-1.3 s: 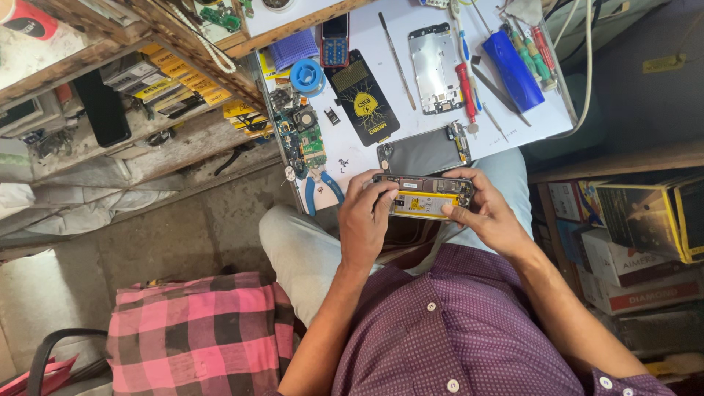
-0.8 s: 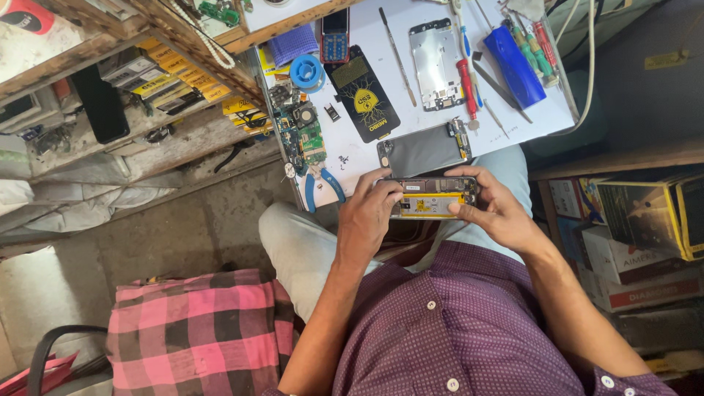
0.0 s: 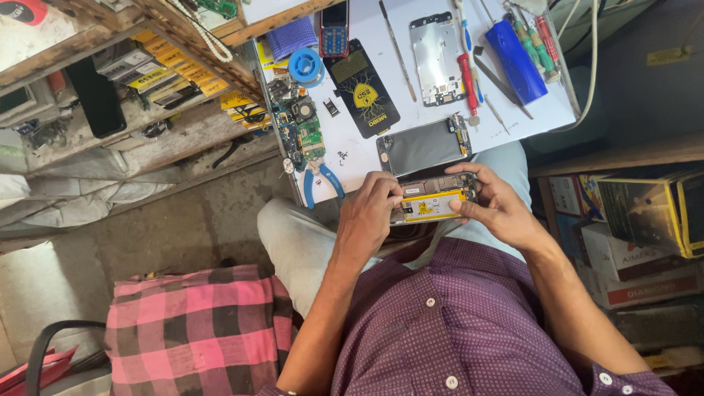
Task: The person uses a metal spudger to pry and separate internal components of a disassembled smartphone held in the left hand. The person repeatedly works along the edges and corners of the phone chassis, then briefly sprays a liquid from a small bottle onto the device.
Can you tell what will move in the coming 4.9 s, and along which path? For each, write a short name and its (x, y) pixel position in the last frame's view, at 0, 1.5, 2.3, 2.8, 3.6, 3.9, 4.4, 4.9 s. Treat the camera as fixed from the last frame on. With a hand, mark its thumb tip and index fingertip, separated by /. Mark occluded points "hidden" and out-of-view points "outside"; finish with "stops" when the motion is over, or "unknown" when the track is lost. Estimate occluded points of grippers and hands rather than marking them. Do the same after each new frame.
opened smartphone with yellow-edged battery: (430, 199) (433, 186) (427, 191) (425, 182) (428, 193) stops
left hand: (398, 196)/(396, 192) (407, 197)/(403, 175) (396, 185)/(395, 176) (392, 181)/(380, 150) (394, 175)/(396, 159) (395, 179)/(395, 165) (398, 185)/(399, 174) (400, 183)/(403, 171)
right hand: (453, 205)/(449, 171) (462, 191)/(461, 158) (454, 198)/(453, 163) (444, 208)/(450, 169) (438, 208)/(431, 187) (438, 208)/(433, 188) (444, 208)/(441, 189) (444, 208)/(441, 187)

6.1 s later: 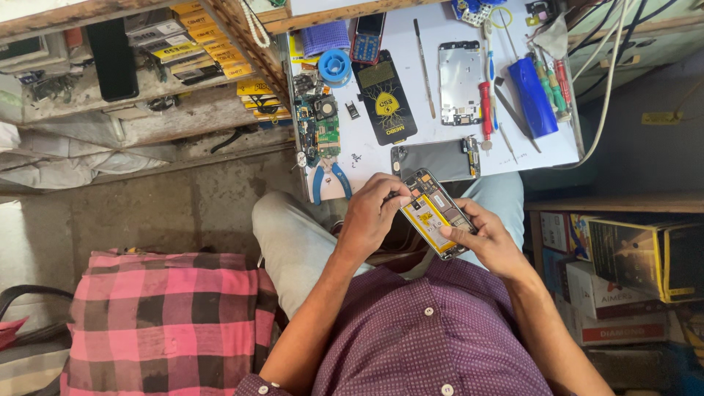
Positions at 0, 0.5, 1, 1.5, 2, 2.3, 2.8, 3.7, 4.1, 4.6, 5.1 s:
left hand: (405, 198)/(404, 192) (411, 197)/(404, 192) (408, 195)/(411, 182) (404, 191)/(410, 179) (401, 189)/(406, 172) (402, 194)/(403, 167) (404, 194)/(407, 174) stops
right hand: (445, 230)/(441, 208) (442, 228)/(439, 206) (444, 224)/(441, 202) (439, 224)/(437, 205) (433, 226)/(432, 205) (434, 224)/(431, 202) (429, 225)/(428, 207) (427, 228)/(427, 205) (426, 230)/(426, 204) (429, 230)/(434, 184) (433, 228)/(435, 187)

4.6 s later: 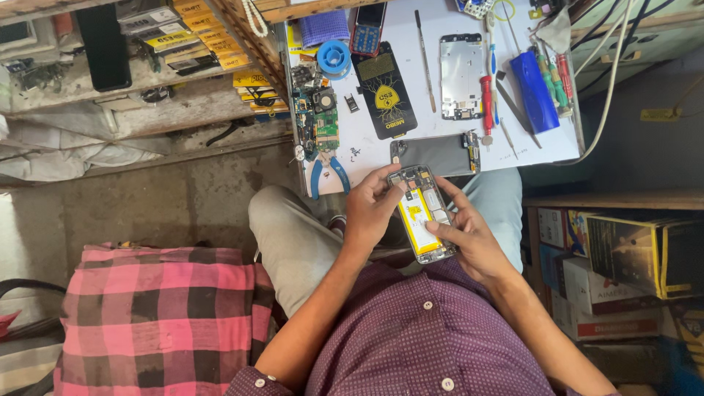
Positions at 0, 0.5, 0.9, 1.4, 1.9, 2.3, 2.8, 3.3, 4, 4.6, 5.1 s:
left hand: (402, 186)/(399, 167) (401, 188)/(400, 168) (413, 191)/(409, 176) (414, 195)/(414, 183) (413, 193)/(410, 176) (407, 189)/(409, 177) (404, 186)/(407, 171) (402, 186)/(405, 171) (410, 190)/(408, 179) (415, 190)/(405, 185) (414, 193)/(395, 165)
right hand: (428, 226)/(433, 179) (432, 224)/(434, 183) (428, 223)/(426, 197) (430, 224)/(429, 198) (431, 225)/(427, 197) (429, 226)/(425, 197) (434, 223)/(427, 187) stops

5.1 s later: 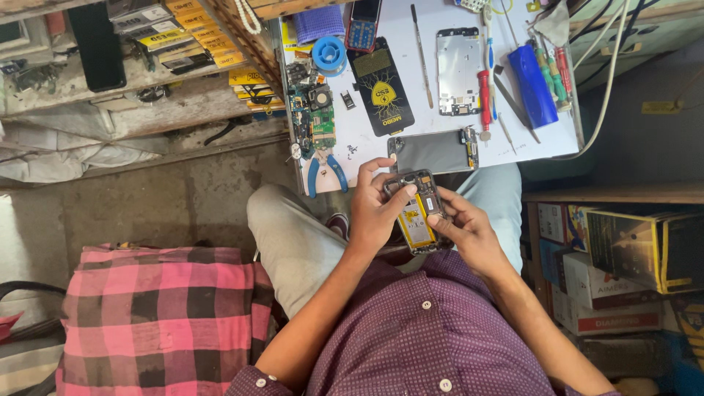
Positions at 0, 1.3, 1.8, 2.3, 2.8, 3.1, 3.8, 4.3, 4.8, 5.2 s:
opened smartphone with yellow-edged battery: (418, 211) (418, 209) (423, 202) (421, 195) (405, 184) (402, 180) (410, 231) (390, 209) (390, 206) (388, 203)
left hand: (413, 190)/(393, 162) (412, 191)/(404, 170) (411, 194)/(391, 156) (412, 190)/(401, 164) (391, 180)/(383, 163) (388, 184)/(371, 166) (404, 232)/(412, 219) (394, 208)/(390, 193) (394, 204)/(389, 186) (390, 202)/(390, 184)
right hand: (430, 218)/(427, 188) (432, 215)/(426, 198) (440, 208)/(433, 186) (439, 206)/(433, 183) (436, 210)/(432, 183) (428, 218)/(436, 179) (441, 211)/(430, 192) (419, 89)/(411, 61) (397, 31)/outside (413, 52)/outside

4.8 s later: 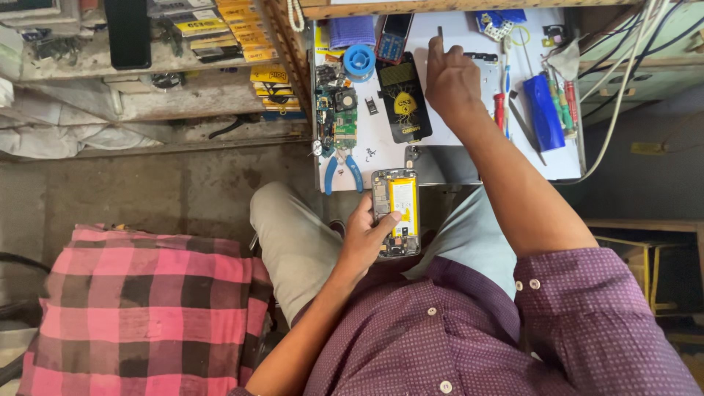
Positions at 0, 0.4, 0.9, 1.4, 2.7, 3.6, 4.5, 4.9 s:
opened smartphone with yellow-edged battery: (396, 213) (395, 210) (397, 200) (425, 233) (407, 190) (412, 191) (419, 198) (420, 198)
thin metal spudger: (442, 68) (443, 75) (498, 145) (468, 184) (534, 199) (513, 219) (486, 233) (459, 234)
left hand: (400, 211)/(397, 193) (397, 209)/(397, 192) (393, 207)/(389, 178) (418, 235)/(424, 216) (397, 189)/(398, 174) (403, 192)/(411, 182) (414, 199)/(426, 197) (416, 204)/(428, 198)
right hand: (422, 48)/(429, 8) (435, 69)/(432, 18) (484, 158)/(491, 142) (449, 194)/(438, 184) (549, 192)/(510, 201) (478, 208)/(487, 206) (453, 211)/(467, 215) (441, 215)/(455, 217)

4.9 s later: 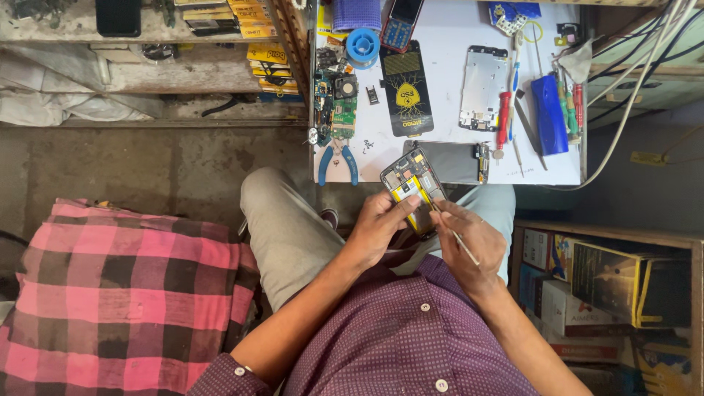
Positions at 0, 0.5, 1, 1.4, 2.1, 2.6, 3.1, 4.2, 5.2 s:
opened smartphone with yellow-edged battery: (416, 194) (420, 200) (422, 206) (422, 207) (421, 219) (404, 243) (403, 248) (404, 249) (398, 250)
thin metal spudger: (453, 233) (488, 196) (487, 204) (491, 215) (483, 215) (457, 231) (450, 238) (456, 245) (455, 248)
left hand: (411, 199)/(424, 194) (416, 205)/(428, 205) (412, 208)/(427, 210) (413, 207)/(428, 206) (411, 208)/(403, 179) (403, 210)/(400, 214) (404, 214)/(400, 220) (403, 214)/(400, 223) (391, 235)/(393, 215)
right hand: (436, 213)/(450, 216) (466, 193)/(469, 198) (468, 198)/(470, 201) (464, 209)/(473, 211) (461, 210)/(466, 212) (435, 229)/(438, 231) (436, 235)/(437, 238) (439, 242)/(442, 244) (431, 245)/(434, 247)

